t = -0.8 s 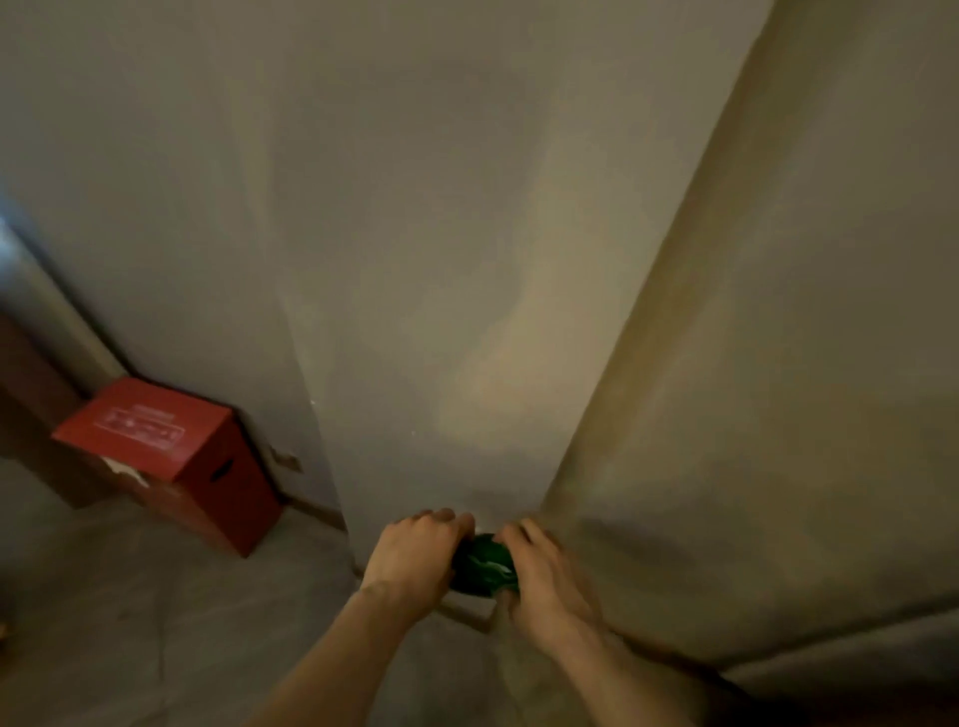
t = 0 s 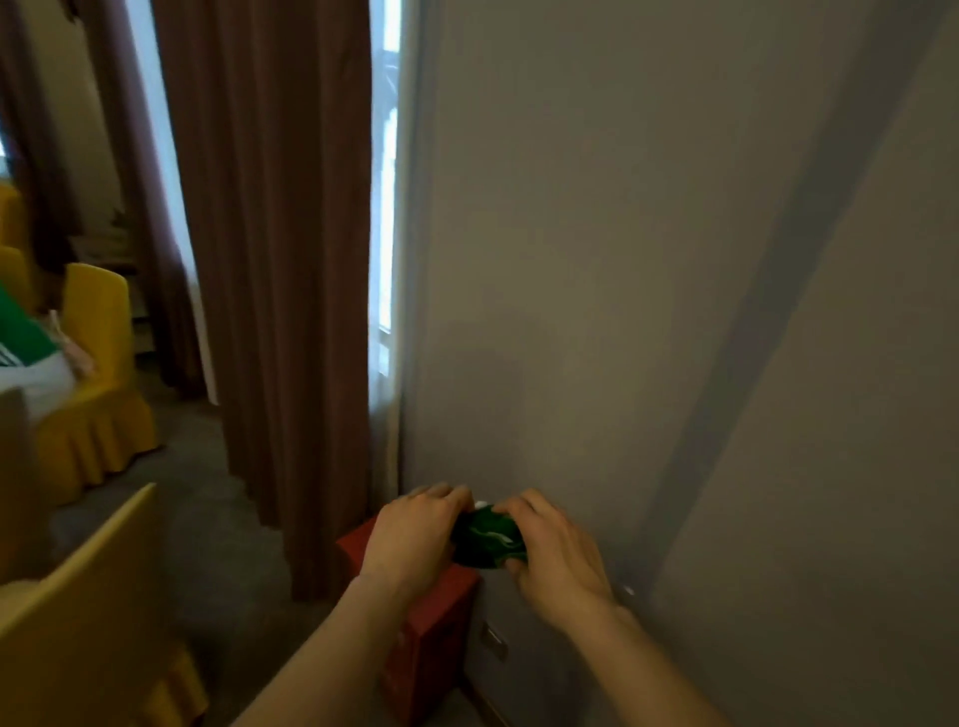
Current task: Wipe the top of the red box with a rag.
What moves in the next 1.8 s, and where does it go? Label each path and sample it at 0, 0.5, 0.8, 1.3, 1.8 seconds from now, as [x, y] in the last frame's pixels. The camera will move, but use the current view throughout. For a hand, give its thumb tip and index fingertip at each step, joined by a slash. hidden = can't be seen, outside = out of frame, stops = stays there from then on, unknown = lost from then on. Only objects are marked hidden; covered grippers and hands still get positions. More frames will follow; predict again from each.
green rag: [487, 537] [410, 477] [416, 478] [421, 505] [416, 544]
left hand: [464, 533]/[471, 508] [392, 474]/[397, 454] [400, 482]/[404, 461] [411, 499]/[411, 489] [404, 544]/[407, 532]
right hand: [509, 558]/[493, 513] [427, 493]/[414, 457] [428, 490]/[416, 459] [434, 518]/[422, 495] [428, 553]/[418, 532]

